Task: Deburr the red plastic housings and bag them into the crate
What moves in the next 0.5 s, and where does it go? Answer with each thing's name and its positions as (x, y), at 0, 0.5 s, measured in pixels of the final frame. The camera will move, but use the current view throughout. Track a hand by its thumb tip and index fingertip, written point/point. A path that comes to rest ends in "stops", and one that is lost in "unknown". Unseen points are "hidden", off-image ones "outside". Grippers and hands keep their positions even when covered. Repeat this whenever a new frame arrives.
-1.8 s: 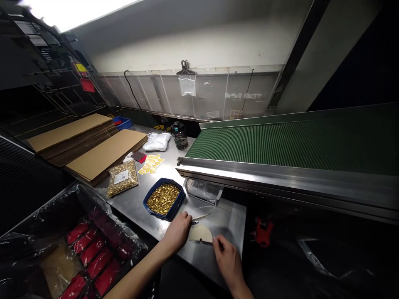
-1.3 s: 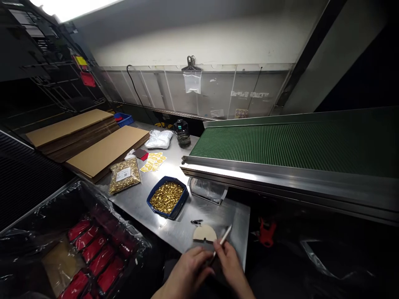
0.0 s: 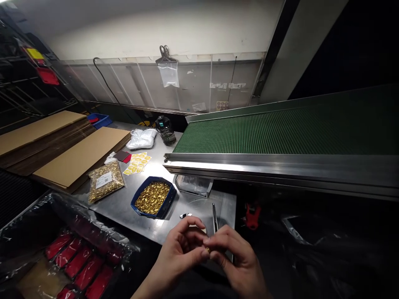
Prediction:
small brass insert: (206, 247) (223, 247)
left hand: (210, 252)/(204, 230) (226, 245)/(218, 232)
right hand: (211, 253)/(205, 247) (235, 249)/(233, 250)

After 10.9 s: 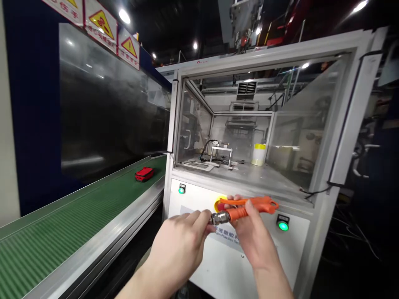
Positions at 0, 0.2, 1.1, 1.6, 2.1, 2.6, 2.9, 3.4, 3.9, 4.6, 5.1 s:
orange air blow gun: (246, 208) (251, 198) (257, 191) (255, 189) (224, 180) (206, 171) (197, 165) (186, 165) (180, 167) (188, 167) (196, 170)
left hand: (207, 224)/(209, 225) (218, 205)/(214, 211) (230, 192)/(225, 197) (228, 190)/(223, 194) (200, 184)/(197, 187) (186, 174)/(184, 175) (179, 169)/(174, 174) (168, 168)/(162, 176) (160, 171)/(155, 175) (169, 173)/(164, 179) (177, 175)/(173, 180)
right hand: (248, 200)/(237, 198) (255, 188)/(241, 194) (258, 180)/(244, 186) (257, 179)/(243, 185) (226, 171)/(214, 178) (207, 163)/(200, 170) (197, 158)/(190, 164) (186, 157)/(178, 164) unknown

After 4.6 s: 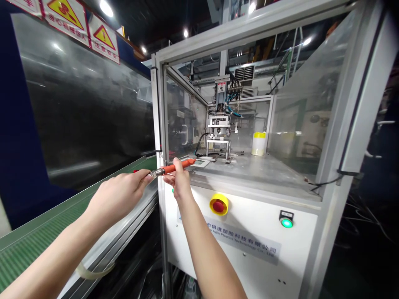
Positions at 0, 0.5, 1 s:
orange air blow gun: (176, 167) (185, 169) (200, 175)
left hand: (150, 177)/(148, 183) (159, 178)/(158, 183) (172, 183)/(174, 181)
right hand: (175, 159)/(169, 166) (183, 162)/(177, 168) (199, 167)/(194, 170)

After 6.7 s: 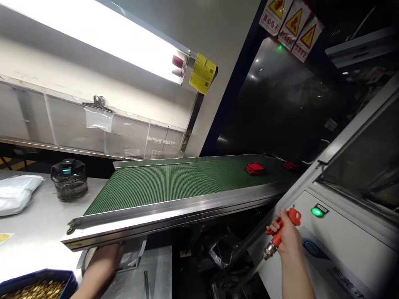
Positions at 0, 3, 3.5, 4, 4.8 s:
orange air blow gun: hidden hidden (214, 248) (187, 286) (189, 264)
left hand: (122, 244)/(122, 244) outside unknown

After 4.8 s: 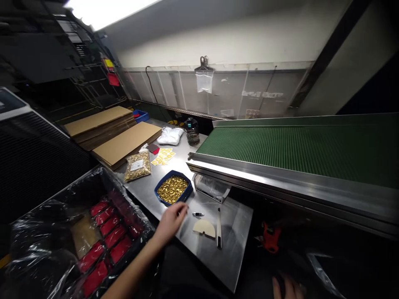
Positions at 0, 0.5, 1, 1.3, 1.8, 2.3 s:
small brass insert: hidden hidden (193, 206) (227, 243) (250, 257) (255, 260)
small brass insert: hidden hidden hidden hidden (255, 258) (266, 267)
left hand: (187, 208)/(191, 211) (176, 185)/(174, 185) (193, 204)/(193, 203) (229, 243)/(228, 241) (251, 259)/(250, 255) (258, 264)/(255, 259)

